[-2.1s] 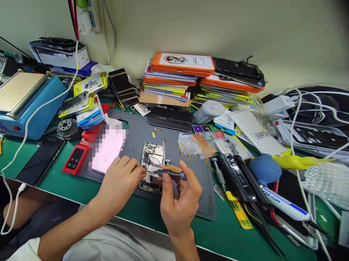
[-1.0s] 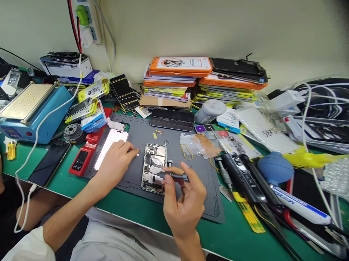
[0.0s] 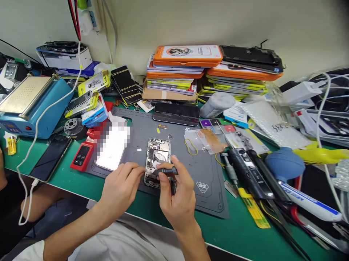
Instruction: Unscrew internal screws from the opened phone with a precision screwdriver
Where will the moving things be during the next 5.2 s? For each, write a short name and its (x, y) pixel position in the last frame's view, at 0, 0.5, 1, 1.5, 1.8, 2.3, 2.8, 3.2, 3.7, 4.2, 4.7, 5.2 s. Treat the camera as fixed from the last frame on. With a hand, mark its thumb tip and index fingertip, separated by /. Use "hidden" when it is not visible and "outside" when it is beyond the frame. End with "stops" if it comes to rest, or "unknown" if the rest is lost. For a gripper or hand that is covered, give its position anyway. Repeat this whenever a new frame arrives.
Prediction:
dark gray precision screwdriver: (165, 172) (162, 173) (162, 173) (152, 177) (159, 175) (172, 173) (167, 172) (161, 178) (159, 177) (166, 175) (156, 178) (171, 173)
left hand: (141, 174)/(146, 172) (142, 174)/(146, 171) (142, 174)/(146, 172) (142, 175)/(146, 173) (146, 176)/(147, 174) (145, 175)/(145, 177) (141, 174)/(142, 178) (143, 175)/(143, 178) (143, 175)/(144, 178) (144, 175)/(144, 177) (145, 175)/(145, 178) (146, 176)/(148, 175)
right hand: (162, 175)/(175, 158) (160, 176)/(169, 159) (160, 176)/(167, 160) (154, 180)/(152, 165) (152, 177)/(161, 161) (163, 174)/(177, 159) (161, 173)/(169, 160) (156, 175)/(158, 168) (160, 180)/(161, 164) (161, 175)/(168, 160) (159, 181)/(156, 169) (165, 175)/(178, 158)

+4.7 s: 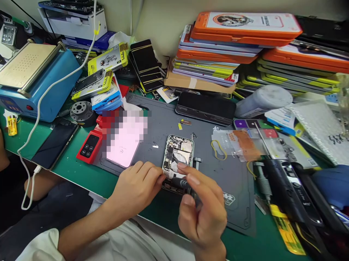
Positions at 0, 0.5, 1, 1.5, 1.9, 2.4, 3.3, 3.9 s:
dark gray precision screwdriver: (182, 184) (203, 181) (218, 182) (223, 181) (226, 182) (226, 181) (225, 182) (204, 177)
left hand: (162, 175)/(161, 178) (162, 176)/(164, 176) (163, 177)/(164, 177) (154, 157)/(153, 159) (153, 150)/(152, 151) (148, 150)/(153, 150) (151, 145)/(153, 146) (155, 178)/(163, 176)
right hand: (182, 187)/(186, 175) (188, 180)/(221, 165) (202, 181)/(251, 171) (206, 181)/(254, 170) (209, 182)/(257, 171) (210, 181)/(256, 170) (209, 182)/(260, 172) (191, 179)/(231, 169)

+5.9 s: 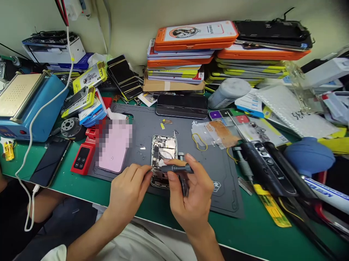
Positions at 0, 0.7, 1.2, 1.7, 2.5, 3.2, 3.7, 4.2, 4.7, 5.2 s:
dark gray precision screwdriver: (174, 169) (223, 169) (205, 161) (193, 161) (172, 175) (170, 175) (170, 176) (165, 177) stops
left hand: (149, 173)/(151, 170) (106, 173)/(107, 173) (122, 181)/(125, 186) (145, 181)/(147, 185) (148, 177)/(151, 177) (148, 177)/(151, 176) (149, 178)/(151, 177) stops
right hand: (170, 174)/(187, 156) (218, 165)/(230, 150) (186, 162)/(189, 156) (195, 160)/(194, 162) (170, 175)/(181, 166) (170, 177)/(174, 166) (170, 177)/(175, 165) (167, 179)/(168, 169) stops

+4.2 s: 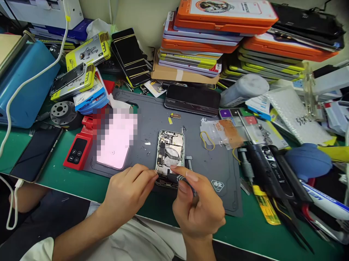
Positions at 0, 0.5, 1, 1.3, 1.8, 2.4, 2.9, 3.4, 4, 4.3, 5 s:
dark gray precision screwdriver: (178, 179) (177, 179) (179, 178) (180, 178) (193, 181) (187, 179) (186, 178) (179, 179) (178, 180) (193, 184) (181, 173)
right hand: (178, 180)/(185, 171) (178, 184)/(188, 175) (177, 180)/(190, 173) (178, 181)/(195, 172) (180, 179)/(217, 174) (178, 178)/(204, 171) (178, 177)/(201, 169) (176, 180)/(188, 172) (179, 186)/(193, 175) (182, 180)/(212, 175) (175, 169)/(171, 162)

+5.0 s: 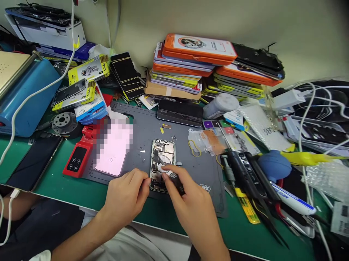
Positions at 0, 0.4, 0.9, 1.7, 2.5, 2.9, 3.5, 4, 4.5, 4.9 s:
dark gray precision screwdriver: (174, 178) (168, 183) (168, 182) (172, 179) (205, 193) (204, 193) (202, 195) (205, 197) (206, 199) (207, 200)
left hand: (145, 177)/(146, 182) (149, 180)/(151, 181) (149, 179)/(151, 179) (149, 179)/(151, 179) (153, 176)/(155, 179) (153, 177)/(156, 178) (135, 141)/(135, 143) (142, 133)/(140, 135) (148, 131)/(145, 133) (142, 131)/(143, 132)
right hand: (169, 175)/(165, 168) (165, 176)/(159, 176) (164, 173)/(159, 175) (168, 173)/(165, 172) (194, 180)/(189, 175) (194, 181)/(188, 176) (191, 181)/(187, 176) (196, 185)/(189, 179) stops

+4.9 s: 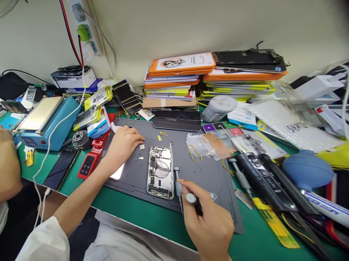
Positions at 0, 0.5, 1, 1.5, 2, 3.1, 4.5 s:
dark gray precision screwdriver: (194, 202) (235, 198) (220, 180) (203, 182) (188, 186) stops
gray ribbed precision screwdriver: (241, 178) (241, 178) (241, 178) (241, 178) (237, 167) (259, 208) (237, 177)
left hand: (142, 141)/(143, 141) (139, 136)/(143, 138) (141, 184)/(149, 183) (145, 188)/(152, 188) (147, 186)/(152, 187) (144, 187)/(151, 187) (151, 190)/(152, 175)
right hand: (185, 189)/(180, 184) (218, 191)/(247, 175) (206, 181)/(231, 167) (205, 184)/(205, 173) (253, 177)/(248, 168) (239, 194)/(239, 192) (178, 176)/(189, 180)

